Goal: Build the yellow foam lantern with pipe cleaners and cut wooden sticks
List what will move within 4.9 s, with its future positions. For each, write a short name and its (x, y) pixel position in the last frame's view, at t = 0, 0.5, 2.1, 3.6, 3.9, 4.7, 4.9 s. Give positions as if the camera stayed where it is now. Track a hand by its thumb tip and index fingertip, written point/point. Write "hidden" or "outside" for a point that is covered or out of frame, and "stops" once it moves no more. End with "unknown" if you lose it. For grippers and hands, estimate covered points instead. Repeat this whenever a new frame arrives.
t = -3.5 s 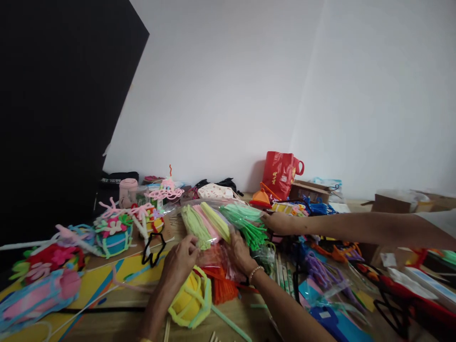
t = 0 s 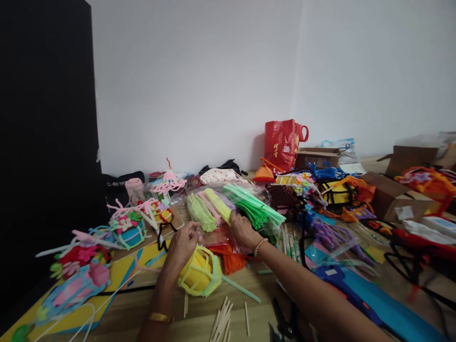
clear bag of green pipe cleaners: (252, 207) (252, 207) (252, 207) (240, 204) (242, 206) (248, 208) (248, 208)
left hand: (197, 233)/(201, 228) (196, 234)/(199, 227) (203, 235)/(204, 223) (200, 233)/(200, 222) (199, 234)/(198, 221) (214, 248)/(223, 242) unknown
right hand: (228, 227)/(229, 220) (206, 231)/(207, 215) unknown

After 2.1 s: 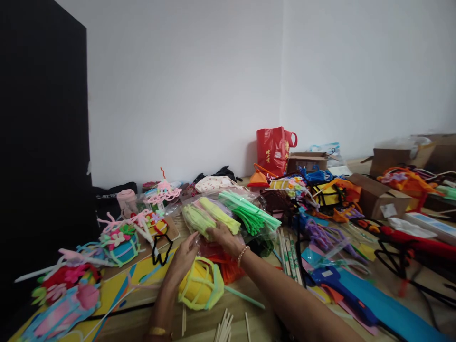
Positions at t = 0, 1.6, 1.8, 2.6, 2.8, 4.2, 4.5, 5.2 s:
orange pipe cleaner: hidden hidden hidden hidden hidden (253, 297) (255, 292) (250, 225)
clear bag of green pipe cleaners: (248, 213) (236, 211) (238, 212) (229, 207) stops
left hand: (201, 244)/(201, 232) (197, 243)/(197, 231) (196, 243)/(195, 231) (212, 258)/(221, 251) unknown

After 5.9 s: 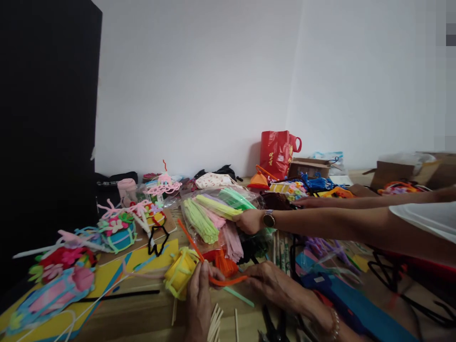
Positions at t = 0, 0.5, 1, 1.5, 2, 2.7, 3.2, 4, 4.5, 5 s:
orange pipe cleaner: (204, 263) (203, 263) (210, 246) (189, 259) (189, 260) (229, 248) (228, 250) (240, 260) (242, 268) (240, 269)
left hand: (207, 264)/(215, 276) (207, 261)/(212, 275) (224, 267)/(230, 273) (228, 270)/(232, 274) (232, 271)/(233, 279) (238, 277)/(236, 283) (240, 279)/(235, 285) (246, 291)/(240, 295) (251, 297)/(243, 304) (254, 320)/(248, 319)
right hand: (248, 281)/(251, 294) (238, 296)/(239, 310) (235, 287)/(240, 308) (235, 288)/(242, 307) (236, 293)/(236, 306) (247, 320)/(238, 319) (248, 322)/(246, 334) (239, 283)/(240, 287) (240, 277)/(245, 292) (240, 274)/(244, 285)

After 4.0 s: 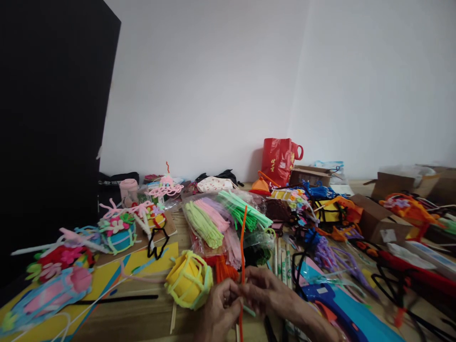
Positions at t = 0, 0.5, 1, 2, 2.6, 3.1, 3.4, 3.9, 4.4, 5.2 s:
orange pipe cleaner: (243, 266) (245, 274) (243, 275) (244, 271) (220, 271) (220, 269) (226, 270) (231, 273) (232, 278) (232, 282)
left hand: (249, 298)/(243, 303) (255, 306)/(246, 313) (258, 330)/(251, 328) (255, 317)/(254, 324) (227, 273)/(228, 285) (228, 272)/(230, 285) (239, 279)/(236, 294) (245, 287)/(239, 305) (244, 288)/(231, 305) (244, 293)/(239, 298)
right hand: (243, 290)/(242, 294) (243, 284)/(247, 300) (243, 281)/(247, 292) (240, 284)/(247, 292) (232, 285)/(227, 284) (226, 281)/(226, 280) (242, 319)/(239, 324) (241, 334)/outside outside (238, 337)/outside

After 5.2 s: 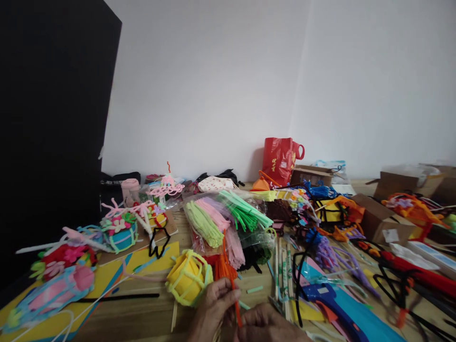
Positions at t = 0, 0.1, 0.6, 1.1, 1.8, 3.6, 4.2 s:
orange pipe cleaner: (232, 281) (234, 282) (238, 283) (234, 278) (229, 272) (225, 271) (229, 274)
left hand: (244, 293)/(239, 297) (246, 296)/(239, 301) (251, 299)/(240, 310) (242, 285)/(237, 301) (242, 290)/(235, 291) (236, 282)/(231, 289) (239, 283)/(235, 291)
right hand: (238, 335)/outside (239, 338)/outside (242, 333)/outside outside (241, 336)/outside (278, 252)/(274, 245) (251, 298)/(255, 312)

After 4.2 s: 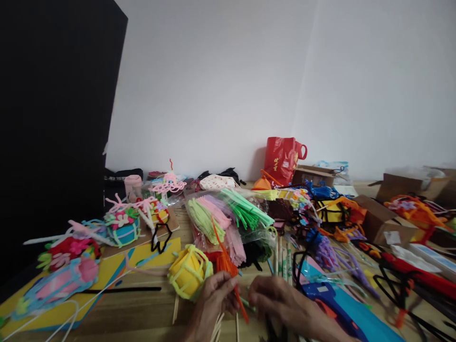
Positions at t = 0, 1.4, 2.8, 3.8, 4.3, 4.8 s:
yellow foam lantern: (190, 272) (195, 277) (235, 283) stops
orange pipe cleaner: (230, 270) (253, 256) (250, 248) stops
left hand: (240, 279)/(236, 287) (193, 250)/(186, 258) (233, 276)/(236, 272) (234, 281)/(240, 274) (219, 262)/(227, 263) (220, 265)/(221, 266)
right hand: (252, 294)/(255, 308) (261, 277)/(260, 275) (251, 318)/(237, 271) (248, 320)/(241, 268) (253, 320)/(241, 271) (254, 320)/(241, 265)

